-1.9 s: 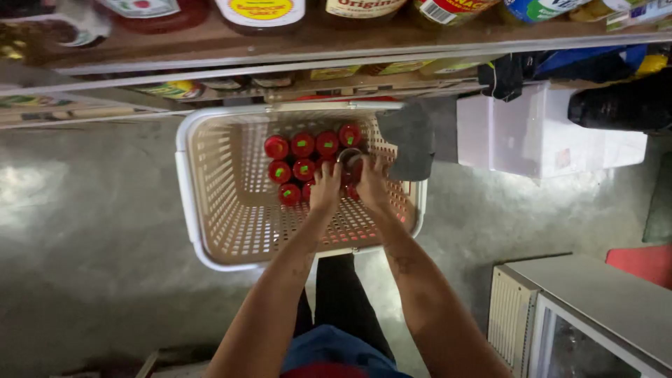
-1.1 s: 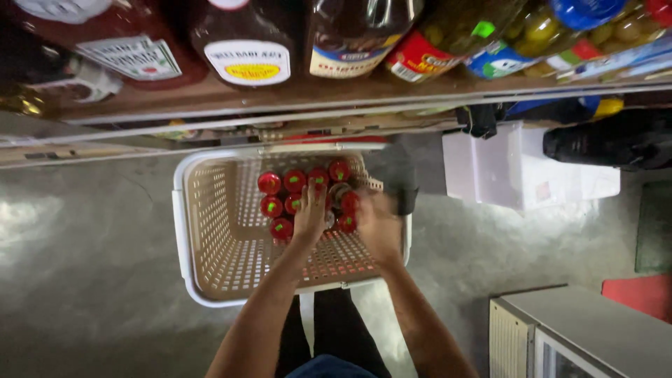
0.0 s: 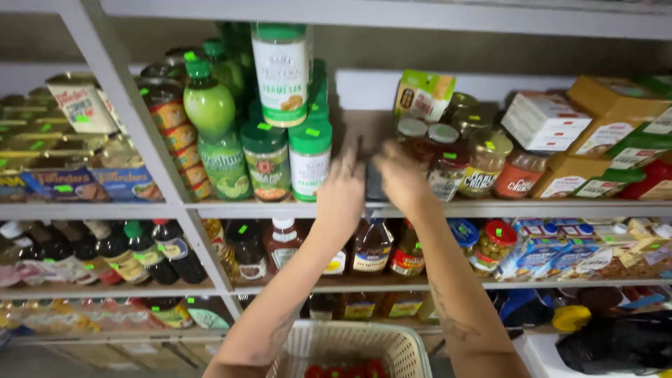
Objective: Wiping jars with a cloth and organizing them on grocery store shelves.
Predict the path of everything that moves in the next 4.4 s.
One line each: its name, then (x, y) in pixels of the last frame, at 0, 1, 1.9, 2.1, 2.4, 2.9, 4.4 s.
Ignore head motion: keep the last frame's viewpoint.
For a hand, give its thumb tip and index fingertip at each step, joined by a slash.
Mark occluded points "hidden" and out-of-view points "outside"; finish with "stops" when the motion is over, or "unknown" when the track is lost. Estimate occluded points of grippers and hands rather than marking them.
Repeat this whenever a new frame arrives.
dark gray cloth: (376, 178) (350, 131) (349, 136) (348, 136) (350, 138) (352, 152) (352, 155)
left hand: (359, 171)/(360, 161) (352, 167)/(350, 165) (356, 171)/(354, 168) (356, 173)/(354, 169) (357, 176)/(354, 173) (361, 181)/(361, 178) (353, 174)/(355, 178)
right hand: (388, 177)/(380, 168) (347, 153)/(354, 138) (345, 149)/(340, 153) (343, 140)/(338, 151) (332, 160)/(352, 150) (343, 153)/(352, 147) (362, 158)/(366, 164)

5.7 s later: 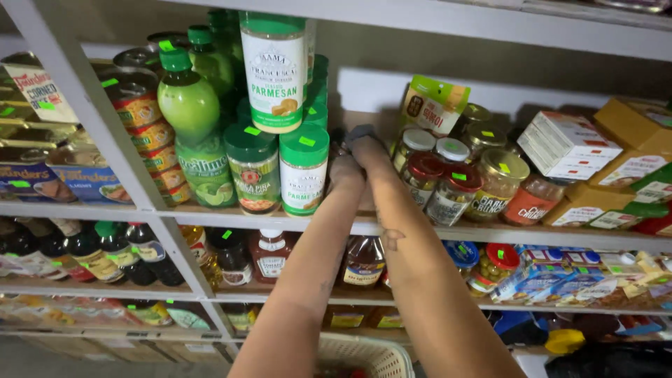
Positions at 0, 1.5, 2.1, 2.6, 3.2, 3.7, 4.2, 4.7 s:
dark gray cloth: (359, 134) (344, 174) (344, 246) (375, 368) (335, 360) (333, 377) (377, 315) (367, 297)
red-lidded jar with purple label: outside outside outside hidden hidden outside (341, 342) (353, 336)
left hand: (357, 163)/(355, 163) (312, 196)/(294, 173) (356, 278)/(332, 237) (363, 371)/(359, 360) (327, 377)/(321, 369) outside (359, 377)/(332, 318) (352, 320)/(343, 296)
right hand: (351, 138)/(356, 146) (322, 186)/(347, 162) (345, 251)/(347, 225) (391, 353)/(382, 348) (345, 368)/(343, 354) outside/(340, 366) (386, 310)/(382, 302) (380, 301)/(379, 268)

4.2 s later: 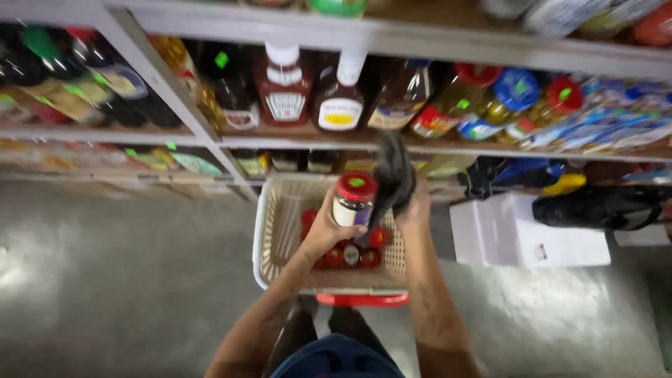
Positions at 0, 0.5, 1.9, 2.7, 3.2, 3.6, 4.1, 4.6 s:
dark gray cloth: (393, 176) (392, 152) (393, 187) (375, 163) (435, 136) (364, 149) (369, 132) (388, 148)
red-lidded jar with purple label: (354, 201) (378, 204) (359, 181) (351, 175) (355, 207) (357, 214) (369, 204) (361, 183)
left hand: (371, 233)/(344, 177) (372, 177)/(361, 152) (308, 136)/(356, 141) (358, 160)/(357, 143) (329, 160)/(341, 164) (363, 177)/(355, 149) (361, 154)/(356, 140) (362, 147)/(360, 136)
right hand: (403, 172)/(399, 164) (410, 156)/(412, 118) (380, 207)/(392, 169) (355, 193)/(358, 156) (486, 133)/(486, 110) (374, 168)/(369, 144) (387, 161)/(370, 131) (365, 178)/(388, 140)

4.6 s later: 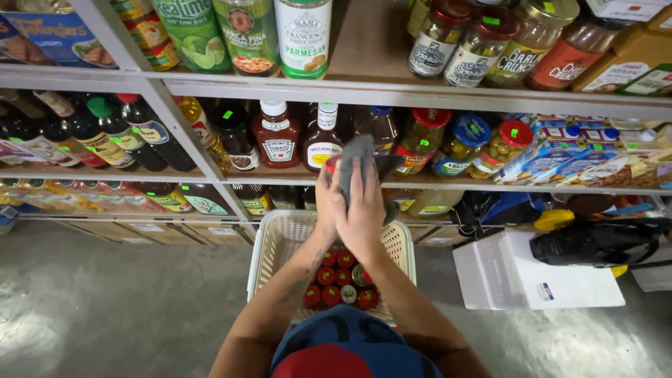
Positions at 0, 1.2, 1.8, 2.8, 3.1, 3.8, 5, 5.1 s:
dark gray cloth: (360, 160) (359, 164) (369, 214) (346, 151) (359, 223) (370, 203) (370, 229) (372, 220)
red-lidded jar with purple label: (334, 176) hidden (365, 172) (342, 189) (352, 175) (352, 172) (362, 197) (360, 183)
left hand: (341, 161)/(342, 156) (336, 160)/(341, 157) (357, 163)/(345, 144) (341, 161)/(347, 157) (334, 152)/(342, 140) (324, 150)/(340, 142) (384, 221)/(363, 172) (378, 212)/(358, 164)
right hand: (345, 184)/(360, 154) (347, 185)/(356, 157) (394, 166)/(382, 163) (355, 166)/(359, 140) (380, 165)/(367, 161) (385, 162)/(372, 148) (361, 148)/(348, 150) (386, 138)/(357, 147)

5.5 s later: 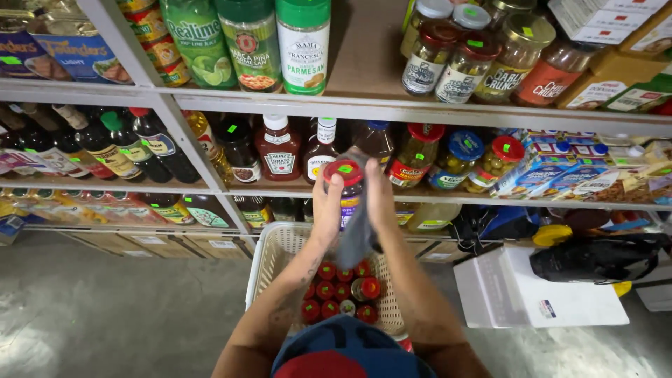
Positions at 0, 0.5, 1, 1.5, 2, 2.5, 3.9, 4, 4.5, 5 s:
dark gray cloth: (357, 226) (407, 173) (377, 200) (368, 225) (365, 185) (373, 202) (397, 127) (397, 129) (386, 113) (385, 109)
red-lidded jar with purple label: (345, 191) (333, 195) (353, 198) (349, 190) (342, 185) (341, 183) (372, 49) (370, 47) (363, 29) (359, 23)
left hand: (339, 172)/(341, 165) (316, 169)/(315, 167) (347, 169)/(338, 161) (336, 170)/(336, 154) (355, 171)/(345, 165) (311, 153)/(334, 162) (381, 92)/(341, 37) (379, 95)/(339, 42) (370, 89)/(343, 53) (362, 83)/(347, 61)
right hand: (367, 162)/(360, 148) (442, 155)/(435, 151) (367, 161)/(361, 163) (372, 170)/(352, 167) (350, 183)/(364, 153) (382, 196)/(375, 177) (374, 80)/(383, 51) (375, 77)/(380, 58) (367, 68)/(384, 48) (362, 60)/(377, 55)

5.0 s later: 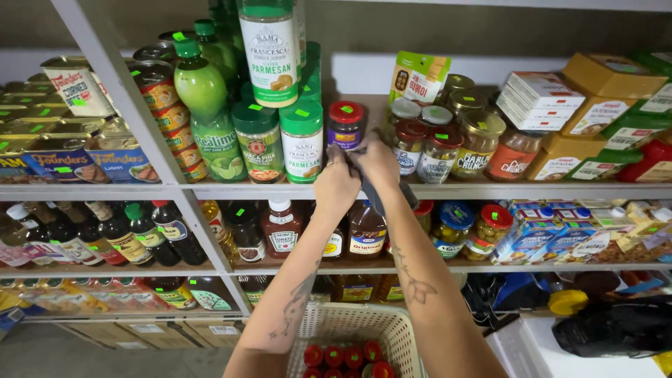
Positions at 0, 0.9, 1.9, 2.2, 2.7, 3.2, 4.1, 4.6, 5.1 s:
dark gray cloth: (374, 191) (374, 190) (383, 222) (348, 330) (366, 366) (366, 351) (382, 285) (353, 278) (374, 301)
red-lidded jar with purple label: (345, 126) (343, 124) hidden hidden hidden hidden (337, 163) stops
red-lidded jar with purple label: (381, 371) (381, 371) (381, 371) (378, 369) (373, 368) (356, 356) (337, 291) (338, 278) (352, 282)
right hand: (350, 153)/(363, 148) (354, 157)/(355, 150) (374, 204)/(383, 194) (340, 326)/(347, 299) (357, 357)/(370, 348) (356, 362)/(355, 335) (386, 269)/(379, 253) (351, 272)/(352, 262) (378, 264)/(358, 260)

